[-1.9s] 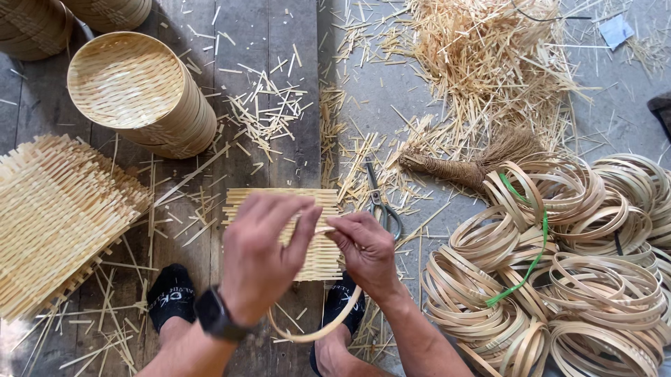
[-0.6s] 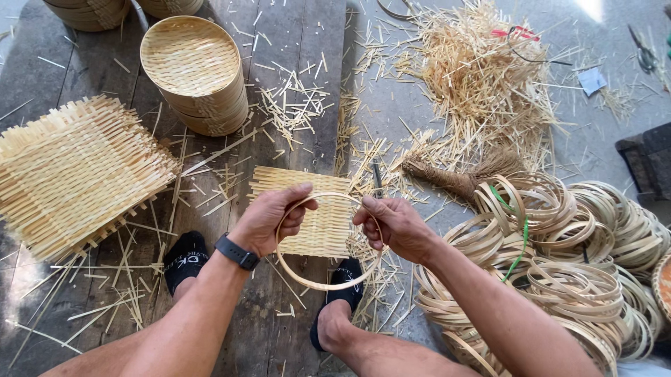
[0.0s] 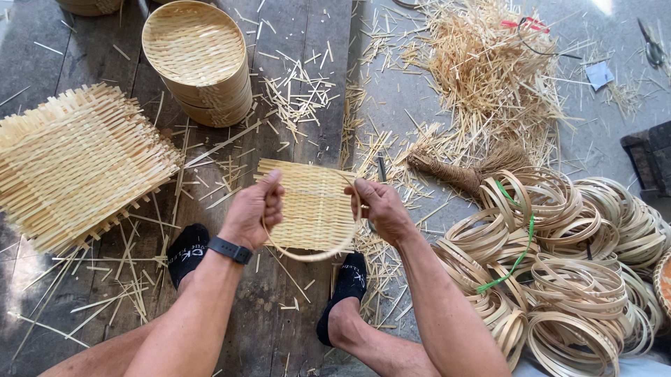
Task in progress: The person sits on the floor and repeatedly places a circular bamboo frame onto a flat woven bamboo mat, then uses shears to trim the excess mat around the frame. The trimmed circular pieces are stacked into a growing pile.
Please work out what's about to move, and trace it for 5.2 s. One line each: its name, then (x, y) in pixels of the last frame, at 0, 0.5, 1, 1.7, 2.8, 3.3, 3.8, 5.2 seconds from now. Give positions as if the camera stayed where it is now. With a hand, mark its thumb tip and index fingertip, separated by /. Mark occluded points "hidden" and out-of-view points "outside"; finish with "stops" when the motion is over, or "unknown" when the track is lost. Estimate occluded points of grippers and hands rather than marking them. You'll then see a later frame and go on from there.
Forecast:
thin bamboo hoop: (311, 215) (300, 210) (304, 212) (304, 212) (298, 219) (304, 219) (298, 216) (292, 223)
woven bamboo mat: (307, 206) (307, 206) (307, 206) (307, 206) (299, 213) (309, 211) (299, 213) (296, 219)
metal shears: (382, 173) (382, 173) (382, 173) (382, 173) (382, 173) (382, 173) (382, 173) (383, 202)
left hand: (275, 173)/(275, 194) (274, 184)/(269, 183) (272, 204)/(269, 198) (275, 206)/(269, 198) (271, 204)/(265, 193) (305, 185)/(304, 184) (300, 179)/(298, 181) (313, 237)/(276, 196)
right hand: (356, 185)/(350, 201) (337, 205)/(338, 201) (337, 213)/(339, 206) (340, 211)/(341, 207) (302, 229)/(317, 191) (283, 246)/(289, 206) (307, 183)/(306, 181) (378, 236)/(391, 223)

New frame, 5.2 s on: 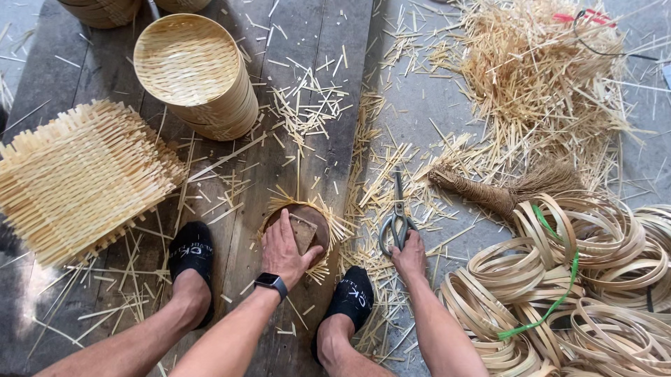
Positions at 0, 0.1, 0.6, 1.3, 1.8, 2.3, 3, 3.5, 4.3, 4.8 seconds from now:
metal shears: (398, 214) (398, 216) (380, 240) (356, 247) (356, 236) (353, 231) (359, 231) (356, 227) (363, 234) (362, 231)
left hand: (319, 251)/(281, 208) (315, 248)/(288, 205) (311, 254)/(299, 209) (329, 248)/(294, 207) (329, 251)/(305, 207) (316, 264)/(317, 214) (322, 261)/(312, 210) (319, 259)/(322, 211) (303, 261)/(310, 209) (321, 261)/(305, 213)
right hand: (393, 248)/(408, 235) (391, 253)/(407, 242) (362, 253)/(361, 260) (358, 265)/(378, 258) (364, 247)/(380, 245) (366, 245)/(377, 239) (378, 238)/(383, 239) (363, 241)/(379, 235) (382, 239)/(384, 239) (377, 237)/(382, 237)

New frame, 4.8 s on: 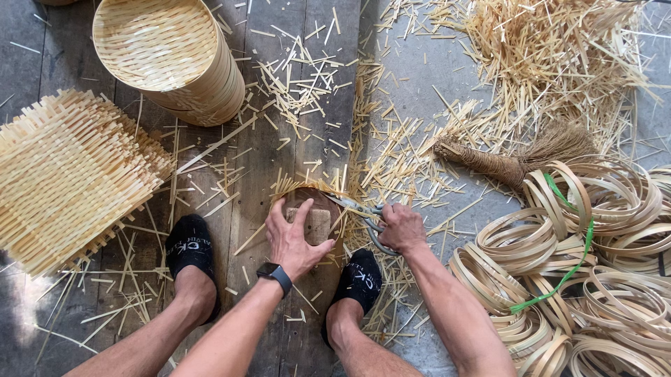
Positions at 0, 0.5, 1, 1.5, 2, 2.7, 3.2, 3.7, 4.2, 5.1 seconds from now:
metal shears: (368, 213) (365, 213) (363, 212) (362, 213) (356, 213) (361, 217) (386, 199) (402, 198) stops
round wooden mold with block handle: (309, 222) (307, 222) (308, 220) (306, 221) (303, 222) (304, 224) (307, 226) (315, 235) (313, 231) (308, 223)
left hand: (327, 246)/(308, 197) (312, 253)/(319, 210) (329, 241)/(302, 190) (315, 244)/(311, 195) (306, 255)/(318, 201) (312, 246)/(310, 194) (309, 218)/(277, 180) (310, 202)/(306, 197) (282, 217)/(277, 214) (293, 247)/(297, 246)
right hand: (383, 217)/(389, 217) (384, 218)/(389, 219) (382, 217)/(386, 216) (385, 220)/(388, 221) (373, 218)/(380, 216) (381, 221)/(387, 220) (387, 217)/(403, 215) (339, 227)/(339, 223) (344, 236)/(346, 234) (332, 241)/(333, 245)

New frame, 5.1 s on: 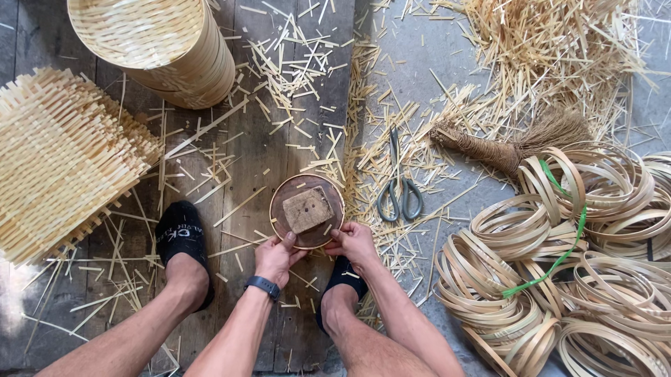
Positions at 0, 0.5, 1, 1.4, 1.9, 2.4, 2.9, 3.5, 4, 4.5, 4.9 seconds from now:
thin bamboo hoop: (307, 212) (314, 207) (301, 205) (282, 202) (251, 64) outside outside outside stops
woven bamboo mat: hidden hidden (301, 205) (282, 202) (252, 64) outside outside outside stops
round wooden mold with block handle: (307, 210) (328, 214) (332, 216) (351, 238) (356, 241) (354, 239) (356, 239) (332, 222) (314, 202) (313, 191) (318, 191)
woven bamboo mat: (58, 164) (58, 164) (58, 164) (58, 164) (58, 164) (58, 164) (58, 164) (58, 164) (58, 164) (40, 138) outside
left hand: (292, 234)/(296, 233) (311, 221)/(300, 204) (277, 180)/(287, 192) (306, 220)/(292, 193) (229, 126)/(249, 110) (161, 54)/(184, 43) (166, 55)/(183, 48) (280, 150)/(265, 130) (282, 189)/(274, 168) (102, 198)/(54, 143) outside/(3, 112)
right hand: (332, 229)/(333, 232) (336, 221)/(344, 206) (344, 228)/(344, 207) (378, 243)/(355, 229) (386, 248)/(359, 235) (386, 244)/(359, 233) (389, 245)/(361, 235) (365, 232)/(338, 209) (336, 203)/(333, 199) (346, 215)/(337, 221) (358, 215)/(346, 217)

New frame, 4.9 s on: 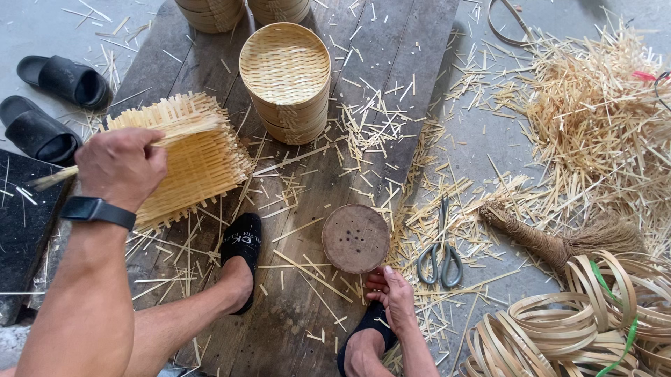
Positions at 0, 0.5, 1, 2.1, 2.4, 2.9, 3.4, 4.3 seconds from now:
woven bamboo mat: (142, 145) (362, 245) (354, 243) (377, 232) stops
thin bamboo hoop: hidden hidden hidden hidden hidden hidden (522, 258) (463, 339)
bundle of bamboo hoops with green tie: (601, 287) (601, 287) (601, 287) (564, 269) (516, 264) (516, 265) (516, 275) (516, 275)
left hand: (157, 140)/(164, 131) (356, 288)/(372, 277) (321, 236)/(314, 223) (294, 202)/(276, 183) (296, 203)/(281, 184) (294, 202)/(281, 184) (396, 244)/(398, 217) (438, 252)/(434, 266)
right hand: (389, 269)/(376, 269) (397, 260)/(392, 251) (383, 259)/(389, 248) (556, 284)/(556, 275) (483, 278)/(488, 276) (496, 267)/(498, 265) (590, 262)/(591, 266) (452, 273)/(465, 263)

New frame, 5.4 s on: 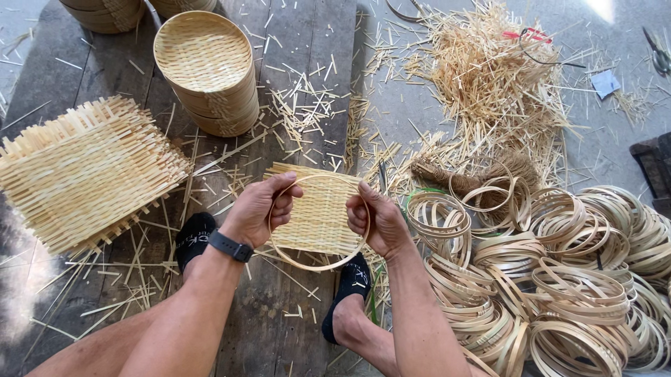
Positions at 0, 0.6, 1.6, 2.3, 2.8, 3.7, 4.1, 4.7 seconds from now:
thin bamboo hoop: (319, 222) (311, 210) (308, 217) (308, 217) (302, 225) (304, 224) (305, 225) (316, 211)
left hand: (287, 174)/(292, 191) (278, 184)/(276, 187) (276, 208)/(271, 201) (275, 210)/(272, 204) (285, 195)/(282, 188) (303, 188)/(303, 185) (304, 187)/(303, 190) (322, 203)/(318, 188)
right hand: (364, 186)/(352, 205) (347, 206)/(349, 203) (341, 215)/(344, 209) (341, 217)/(344, 212) (300, 252)/(310, 197) (284, 248)/(295, 205) (313, 190)/(316, 207) (408, 186)/(411, 198)

